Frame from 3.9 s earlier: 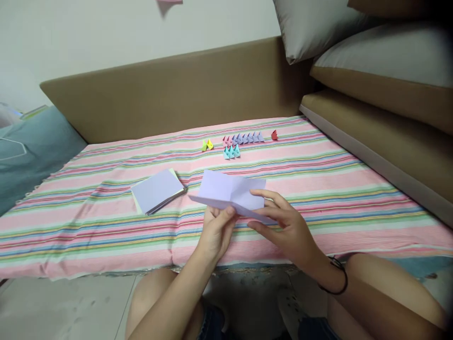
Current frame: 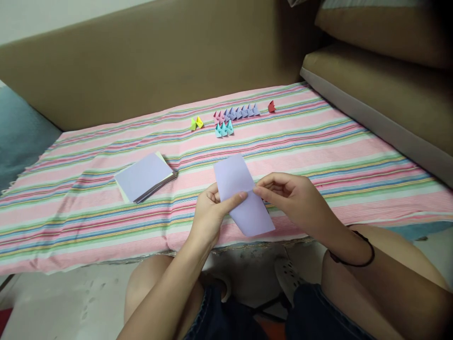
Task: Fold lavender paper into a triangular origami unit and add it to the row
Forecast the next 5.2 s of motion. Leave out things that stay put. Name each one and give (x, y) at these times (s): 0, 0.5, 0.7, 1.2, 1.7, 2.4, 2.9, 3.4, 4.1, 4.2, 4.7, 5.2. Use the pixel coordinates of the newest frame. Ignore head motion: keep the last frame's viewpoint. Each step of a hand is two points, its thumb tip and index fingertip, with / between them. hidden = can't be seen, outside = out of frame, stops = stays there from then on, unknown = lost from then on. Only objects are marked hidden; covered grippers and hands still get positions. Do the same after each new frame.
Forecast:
lavender paper sheet: (243, 196) (242, 194) (243, 195) (251, 191) (251, 190) (251, 196) (253, 202) (254, 202) (252, 208) (254, 208) (254, 203) (250, 188)
left hand: (247, 194)/(242, 187) (246, 193)/(240, 187) (249, 196)/(242, 189) (244, 192)/(240, 185) (239, 189)/(235, 190) (236, 190)/(232, 188) (234, 191)/(229, 187) (242, 194)/(236, 185) (242, 195)/(235, 188) (234, 191)/(225, 183) (225, 186)/(222, 185) (242, 189)/(244, 198)
right hand: (256, 190)/(255, 193) (253, 196)/(252, 198) (253, 196)/(253, 196) (258, 187)/(259, 192) (260, 186)/(261, 192) (258, 191)/(261, 197) (258, 196)/(261, 200) (258, 195)/(262, 199) (257, 200)/(259, 206) (258, 200)/(259, 205) (259, 196)/(262, 202) (258, 184)/(258, 188)

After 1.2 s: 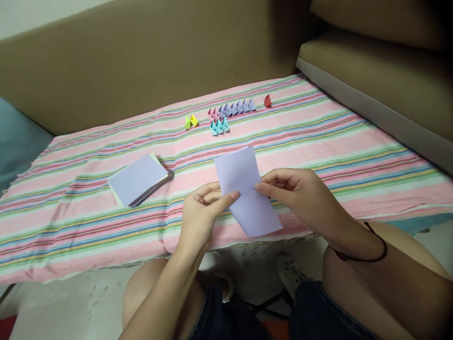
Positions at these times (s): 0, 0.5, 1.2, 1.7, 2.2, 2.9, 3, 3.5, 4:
lavender paper sheet: (247, 192) (247, 191) (248, 197) (250, 203) (251, 202) (250, 209) (251, 208) (251, 204) (246, 188)
left hand: (240, 193)/(235, 186) (234, 190)/(231, 191) (232, 191)/(228, 188) (230, 192)/(224, 187) (238, 195)/(233, 185) (238, 196)/(231, 188) (229, 192)/(221, 183) (220, 187)/(217, 186) (238, 190)/(241, 198)
right hand: (254, 187)/(255, 192) (256, 186)/(258, 192) (255, 192)/(258, 197) (255, 197)/(258, 200) (255, 195)/(259, 199) (253, 201)/(256, 206) (255, 200)/(257, 205) (256, 196)/(259, 202) (254, 184)/(255, 187)

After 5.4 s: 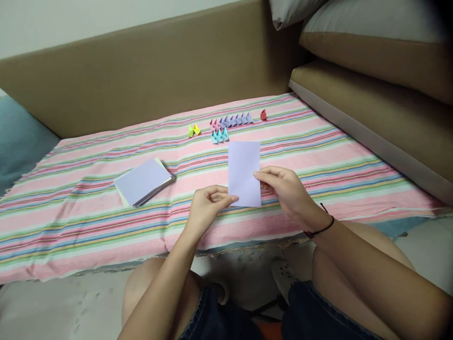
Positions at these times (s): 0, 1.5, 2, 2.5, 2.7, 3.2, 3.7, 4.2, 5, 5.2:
lavender paper sheet: (244, 175) (240, 210) (243, 207) (243, 200) (252, 188) (241, 193) (239, 202) (244, 202) stops
left hand: (240, 199)/(234, 195) (233, 200)/(238, 204) (234, 200)/(240, 205) (222, 193)/(228, 196) (207, 185)/(213, 189) (235, 192)/(235, 186) (231, 192)/(230, 194) (234, 194)/(235, 196) stops
right hand: (253, 172)/(256, 178) (244, 196)/(244, 200) (247, 196)/(244, 193) (254, 184)/(255, 191) (263, 176)/(263, 183) (250, 189)/(251, 185) (244, 195)/(249, 199) (245, 195)/(245, 193) (250, 185)/(246, 184) (245, 189)/(244, 184)

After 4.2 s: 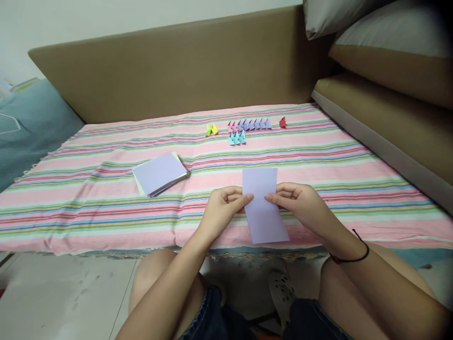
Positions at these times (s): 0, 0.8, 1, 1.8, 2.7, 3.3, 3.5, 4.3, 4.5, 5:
lavender paper sheet: (263, 205) (265, 200) (262, 202) (259, 195) (262, 180) (262, 204) (273, 201) (257, 206) (257, 205) (265, 209)
left hand: (255, 195)/(254, 197) (256, 196)/(260, 198) (258, 198)/(257, 197) (252, 195)/(247, 190) (249, 193)/(247, 178) (253, 196)/(256, 198) (240, 189)/(241, 195) (247, 198)/(250, 202) (245, 196)/(249, 201) (232, 199)/(234, 205)
right hand: (265, 197)/(263, 196) (271, 188)/(265, 187) (266, 191)/(263, 187) (268, 190)/(262, 185) (280, 186)/(279, 181) (273, 188)/(272, 193) (282, 183)/(282, 188) (283, 188)/(279, 194) (292, 182)/(285, 180) (277, 195)/(278, 201)

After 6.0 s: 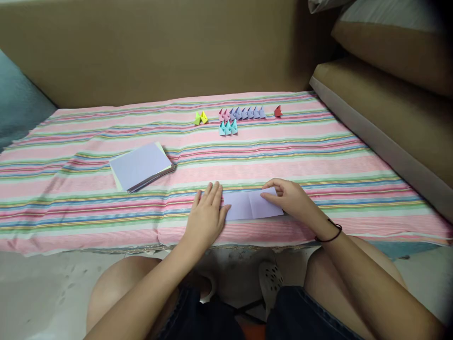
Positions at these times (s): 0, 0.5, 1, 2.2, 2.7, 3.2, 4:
lavender paper sheet: (251, 204) (246, 207) (240, 214) (237, 204) (237, 202) (238, 195) (247, 198)
left hand: (230, 205)/(226, 185) (239, 215)/(249, 205) (226, 224)/(247, 212) (236, 235)/(238, 230) (235, 237)/(240, 217) (227, 215)/(232, 216) (235, 214)/(231, 222)
right hand: (265, 194)/(264, 191) (265, 202)/(257, 206) (260, 230)/(247, 225) (244, 211)/(250, 216) (245, 211)/(249, 215) (245, 214)/(232, 206) (252, 209)/(254, 209)

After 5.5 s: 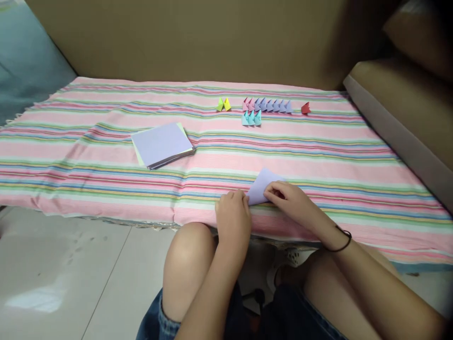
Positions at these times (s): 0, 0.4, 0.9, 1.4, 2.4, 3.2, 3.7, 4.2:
left hand: (244, 197)/(246, 204) (245, 200)/(247, 205) (244, 202)/(248, 208) (254, 206)/(261, 192) (251, 207)/(257, 193) (252, 207)/(258, 194) stops

